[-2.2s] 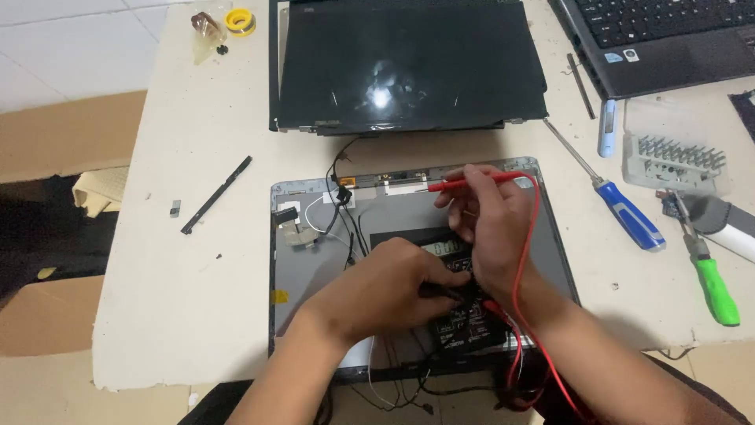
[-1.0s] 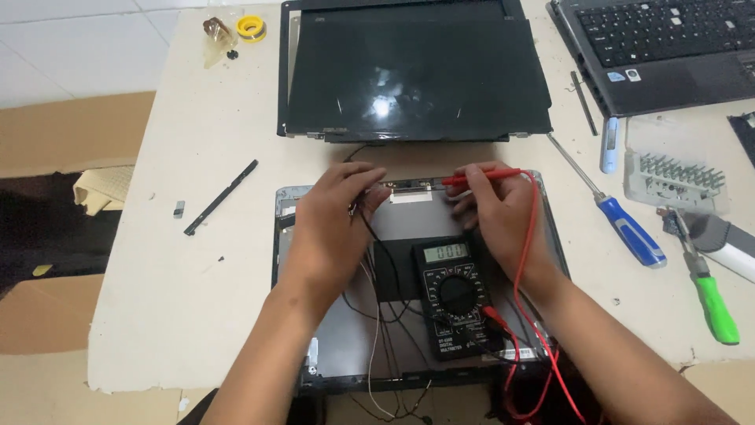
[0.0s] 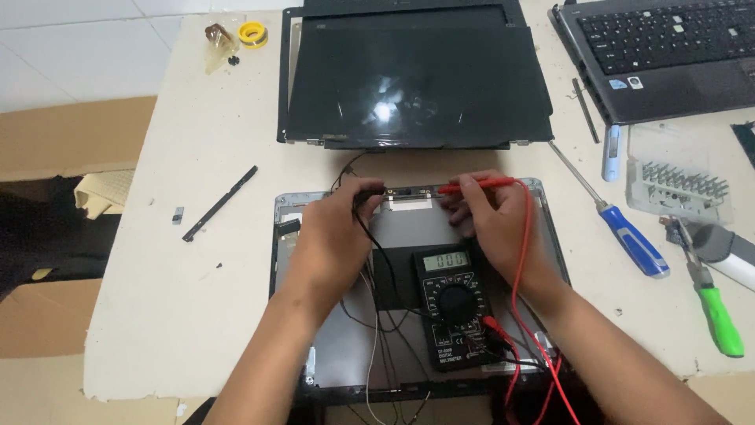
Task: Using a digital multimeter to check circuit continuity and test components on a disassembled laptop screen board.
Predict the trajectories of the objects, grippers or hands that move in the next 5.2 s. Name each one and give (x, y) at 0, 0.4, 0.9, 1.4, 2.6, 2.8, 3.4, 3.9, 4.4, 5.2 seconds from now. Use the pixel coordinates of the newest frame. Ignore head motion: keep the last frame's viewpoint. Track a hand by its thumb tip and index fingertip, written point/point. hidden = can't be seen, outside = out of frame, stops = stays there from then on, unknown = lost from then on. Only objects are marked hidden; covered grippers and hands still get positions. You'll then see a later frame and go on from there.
left hand: (369, 199)/(378, 184) (372, 199)/(381, 193) (375, 200)/(381, 192) (368, 200)/(379, 190) (369, 197)/(384, 190) (370, 196)/(384, 188) (373, 197)/(386, 190) (374, 198)/(384, 195) stops

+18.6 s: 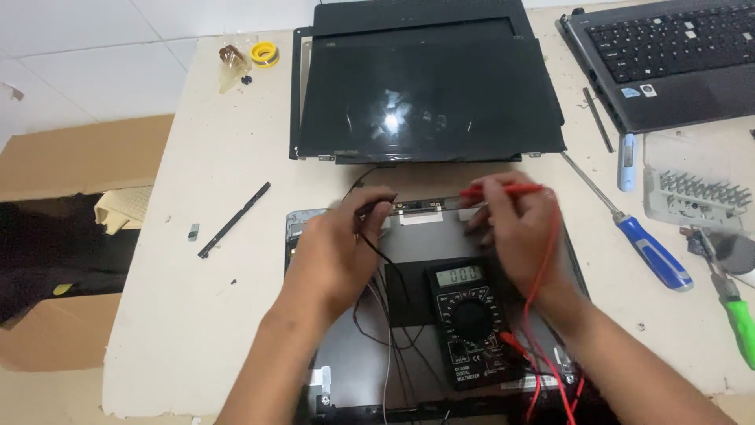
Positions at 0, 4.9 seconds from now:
left hand: (384, 204)/(391, 198) (396, 217)/(395, 206)

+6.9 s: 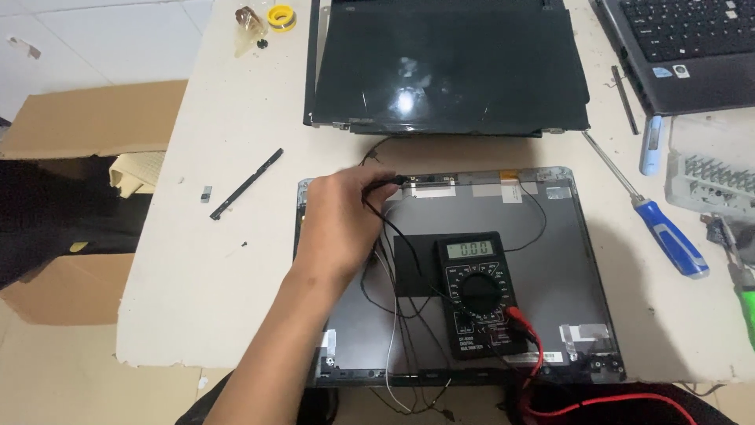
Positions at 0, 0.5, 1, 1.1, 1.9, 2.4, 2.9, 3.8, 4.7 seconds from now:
red multimeter probe: hidden hidden hidden hidden (601, 166) (588, 170) (584, 174) (553, 148) (591, 210)
black multimeter probe: (380, 184) (378, 186) (380, 184) (391, 180) (424, 221) (425, 222) (430, 225) hidden hidden
left hand: (385, 187)/(396, 173) (386, 189)/(395, 175) (390, 181)/(396, 171) (402, 176)/(407, 167) (478, 226)/(474, 183) (474, 226)/(468, 187) (452, 222)/(456, 198) (430, 231)/(436, 218) (426, 223)/(430, 203)

